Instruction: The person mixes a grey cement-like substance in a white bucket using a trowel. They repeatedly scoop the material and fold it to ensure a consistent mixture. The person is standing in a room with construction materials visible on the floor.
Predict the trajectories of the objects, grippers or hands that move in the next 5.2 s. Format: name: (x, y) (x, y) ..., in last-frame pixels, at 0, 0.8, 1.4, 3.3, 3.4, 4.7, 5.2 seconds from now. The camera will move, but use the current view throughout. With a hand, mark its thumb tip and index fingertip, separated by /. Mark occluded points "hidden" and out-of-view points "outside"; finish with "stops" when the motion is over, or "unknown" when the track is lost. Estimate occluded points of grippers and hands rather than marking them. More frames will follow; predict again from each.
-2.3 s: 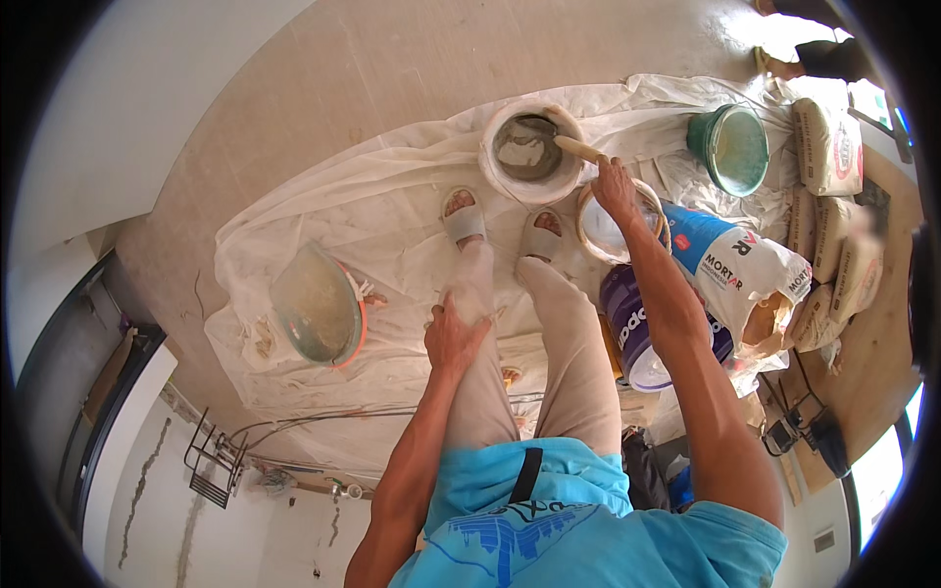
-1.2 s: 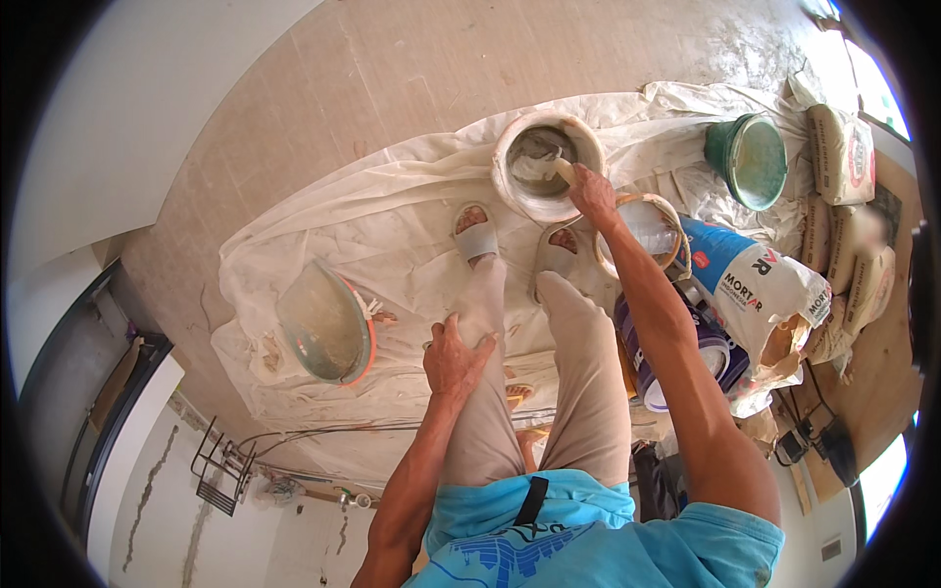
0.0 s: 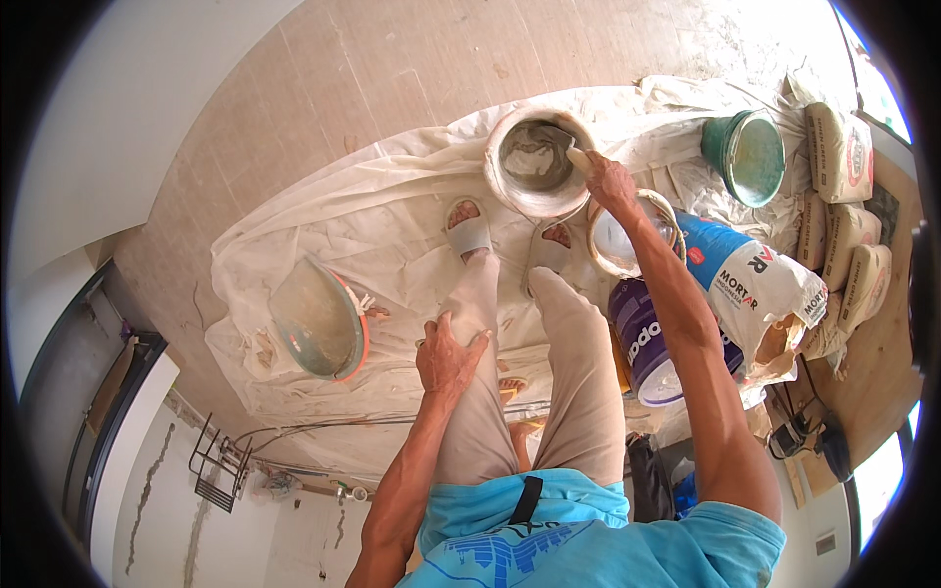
trowel with wooden handle: (570, 150) (549, 165) (563, 168) (562, 155) (563, 155) (555, 166) (554, 163)
right hand: (591, 173)/(589, 159) (570, 184)/(568, 173) (577, 189)/(572, 165) (578, 169)/(571, 159) (579, 169)/(572, 159) (583, 185)/(571, 169) (566, 178)/(563, 160)

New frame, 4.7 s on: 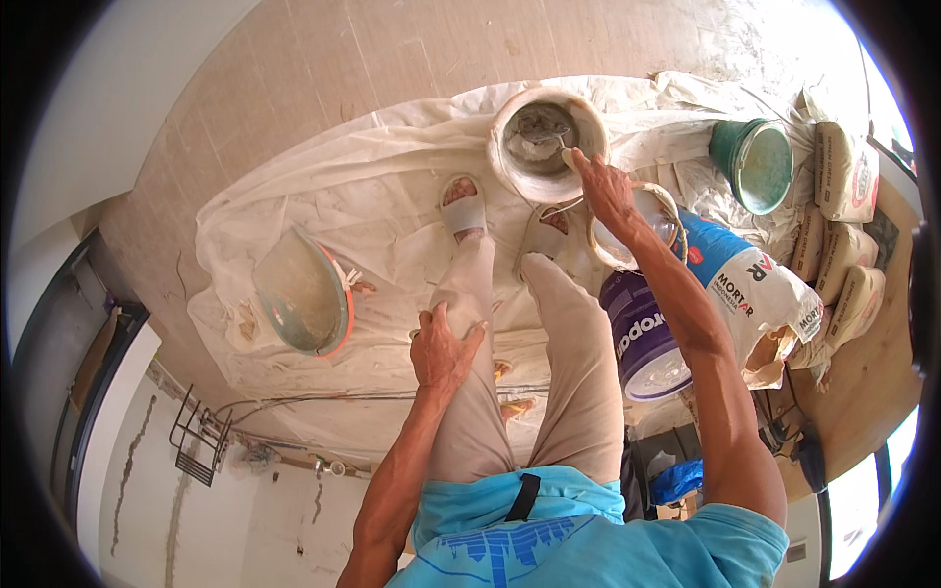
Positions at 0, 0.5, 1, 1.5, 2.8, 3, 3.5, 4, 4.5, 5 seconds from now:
right hand: (590, 173)/(579, 155) (572, 164)/(571, 145) (576, 165)/(570, 147) (586, 165)/(581, 150) (581, 172)/(571, 155) (592, 178)/(580, 154) (585, 172)/(567, 150) (581, 173)/(575, 151) (577, 170)/(575, 155) (588, 181)/(582, 152)

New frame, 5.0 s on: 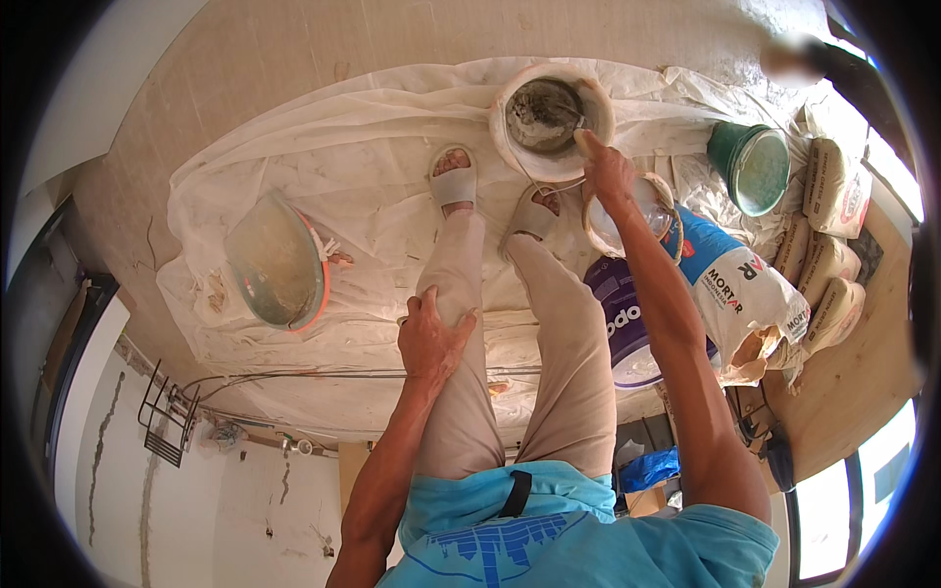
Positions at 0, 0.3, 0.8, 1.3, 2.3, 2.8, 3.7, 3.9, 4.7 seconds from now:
right hand: (587, 163)/(584, 133) (582, 164)/(580, 137) (577, 153)/(583, 128) (580, 157)/(578, 131) (582, 168)/(572, 147) (585, 154)/(580, 135) (582, 157)/(579, 135) (567, 157)/(570, 131) (599, 214)/(609, 193)

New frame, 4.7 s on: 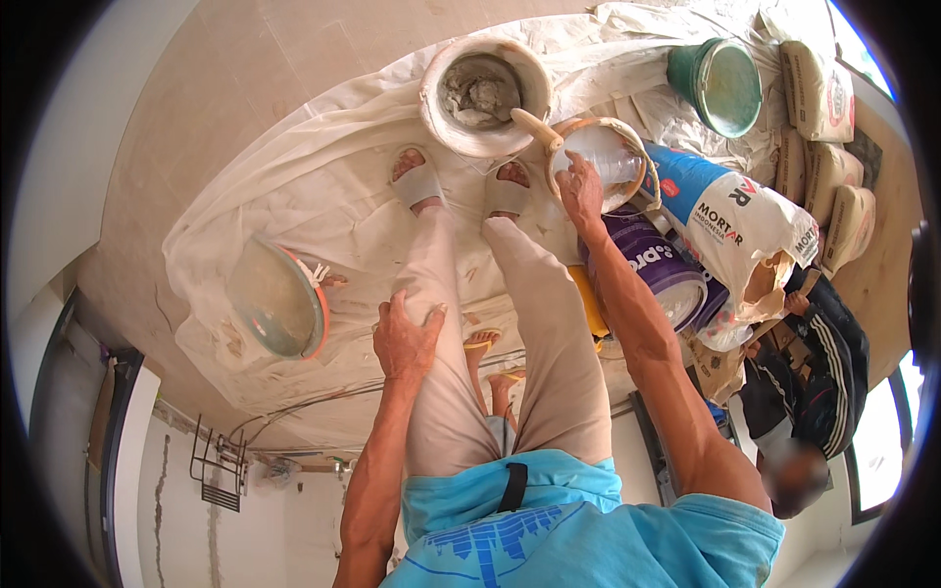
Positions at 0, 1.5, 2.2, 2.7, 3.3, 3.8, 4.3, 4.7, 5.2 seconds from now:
clear plastic scoop container: (607, 162) (595, 163) (599, 161) (612, 163) (606, 161) (569, 161) (550, 169) (539, 165) (533, 162)
right hand: (562, 174)/(568, 150) (612, 169)/(613, 166) (611, 171)/(608, 171) (604, 179)/(605, 180) (601, 183)/(601, 181) (568, 178)/(569, 178) (549, 174)/(553, 175) (541, 175)/(543, 176) (535, 169)/(538, 171)

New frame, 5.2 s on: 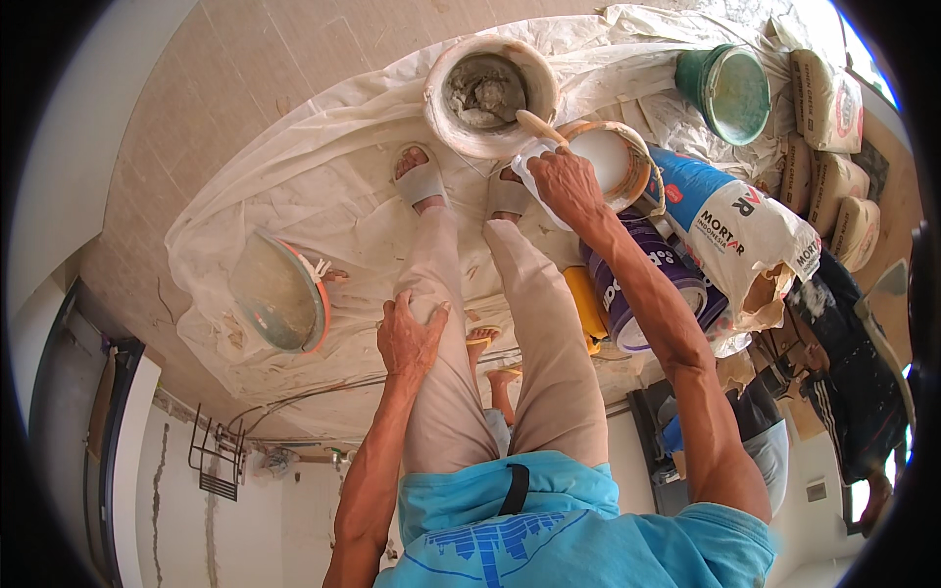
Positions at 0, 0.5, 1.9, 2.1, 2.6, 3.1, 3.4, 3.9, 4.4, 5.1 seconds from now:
clear plastic scoop container: (537, 168) (529, 166) (526, 167) (525, 166) (541, 176) (597, 168) (594, 164) (600, 160) stops
right hand: (539, 173)/(542, 175) (533, 174)/(534, 175) (527, 174)/(528, 173) (527, 173)/(528, 173) (550, 200)/(550, 196) (614, 189)/(612, 189) (605, 171)/(603, 167) (526, 136)/(542, 129) (542, 137)/(544, 118) (543, 131)/(539, 110)

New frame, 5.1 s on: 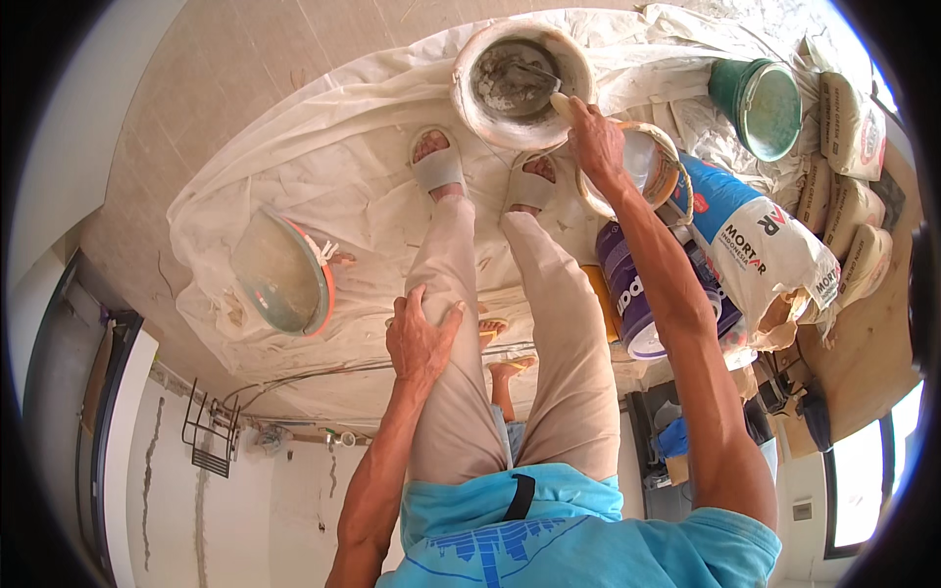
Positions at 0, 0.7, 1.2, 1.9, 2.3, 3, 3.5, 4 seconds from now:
trowel with wooden handle: (556, 97) (522, 85) (515, 94) (537, 102) (537, 108) (529, 120) (532, 119) (547, 92)
right hand: (577, 126)/(575, 104) (548, 108)/(532, 85) (535, 117)/(527, 104) (564, 132)/(542, 104) (556, 134)/(545, 103) (540, 146)/(539, 115) (532, 146)/(539, 121) (559, 126)/(557, 90)

